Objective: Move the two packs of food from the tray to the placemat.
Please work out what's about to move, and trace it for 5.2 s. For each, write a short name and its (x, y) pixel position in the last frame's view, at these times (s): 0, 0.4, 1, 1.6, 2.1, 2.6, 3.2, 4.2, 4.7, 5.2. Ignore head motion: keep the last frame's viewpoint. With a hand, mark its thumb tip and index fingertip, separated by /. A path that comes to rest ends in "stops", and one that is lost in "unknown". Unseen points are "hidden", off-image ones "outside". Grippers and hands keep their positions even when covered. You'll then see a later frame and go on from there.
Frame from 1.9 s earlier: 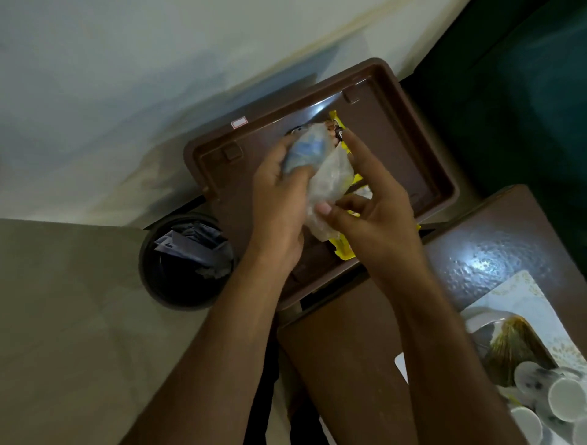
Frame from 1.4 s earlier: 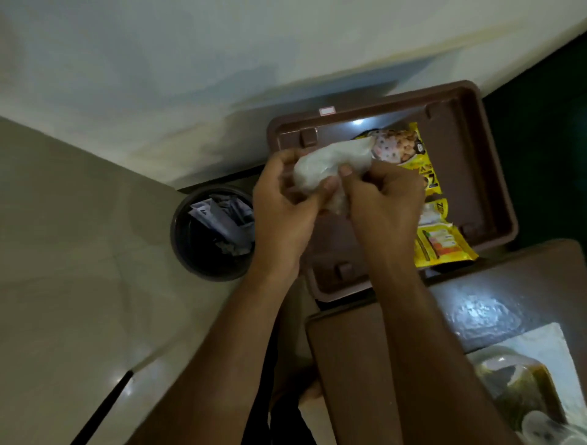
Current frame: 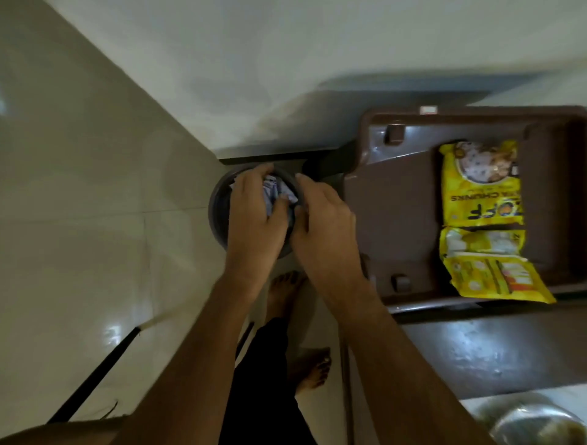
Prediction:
yellow soya chunks pack: (481, 184) (481, 184) (479, 185) (525, 176) (541, 183) (574, 198) (488, 197) (478, 174) (464, 190) (464, 190)
yellow soya chunks pack: (492, 266) (492, 266) (492, 266) (492, 266) (492, 266) (492, 266) (492, 266) (506, 217) (524, 214) (550, 225)
left hand: (282, 193)/(273, 170) (456, 203)/(454, 171) (488, 179)/(453, 174) (509, 173)/(502, 143) (532, 196)/(513, 172) (565, 202)/(529, 177) (475, 193)/(486, 170) (543, 205)/(530, 203) (538, 226)/(525, 200) (534, 218)/(516, 214)
right hand: (298, 206)/(302, 177) (505, 234)/(527, 205) (509, 173)/(513, 183) (533, 192)/(540, 181) (539, 209)/(545, 202) (534, 233)/(544, 210) (556, 236)/(570, 236) (546, 271)/outside (570, 262)/(545, 242) outside/(586, 239)

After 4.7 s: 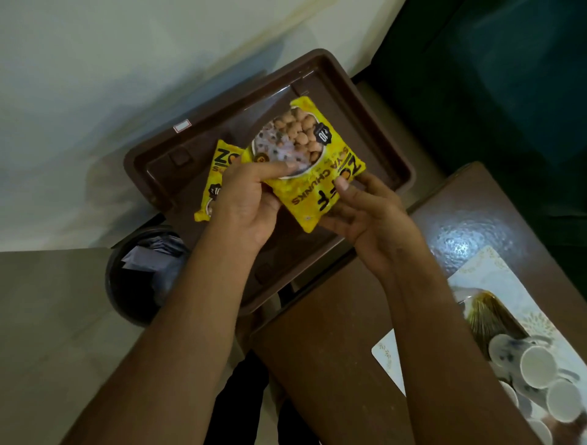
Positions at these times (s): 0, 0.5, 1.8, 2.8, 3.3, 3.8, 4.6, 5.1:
yellow soya chunks pack: (220, 179) (220, 179) (254, 190) (461, 272) (538, 355) (503, 348) (485, 345) (478, 341)
yellow soya chunks pack: (303, 163) (329, 159) (348, 181) (525, 314) outside outside outside (555, 440)
left hand: (301, 171)/(297, 152) (301, 164)/(301, 165) (268, 194)/(248, 182) (455, 243)/(446, 241) (525, 322)/(526, 322) (504, 319)/(494, 317) (499, 329)/(473, 304) (485, 326)/(470, 288)
right hand: (334, 188)/(338, 174) (375, 156)/(364, 153) (334, 183)/(336, 173) (540, 318)/(530, 297) outside outside outside outside

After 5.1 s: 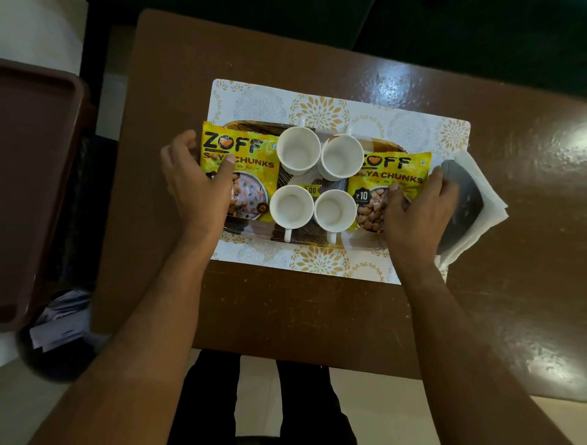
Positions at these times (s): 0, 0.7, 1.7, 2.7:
left hand: (229, 155)/(195, 135) (304, 224)/(281, 184) (305, 217)/(284, 179) (229, 190)/(215, 148)
right hand: (398, 183)/(437, 169) (321, 223)/(354, 195) (321, 215)/(354, 192) (393, 197)/(414, 170)

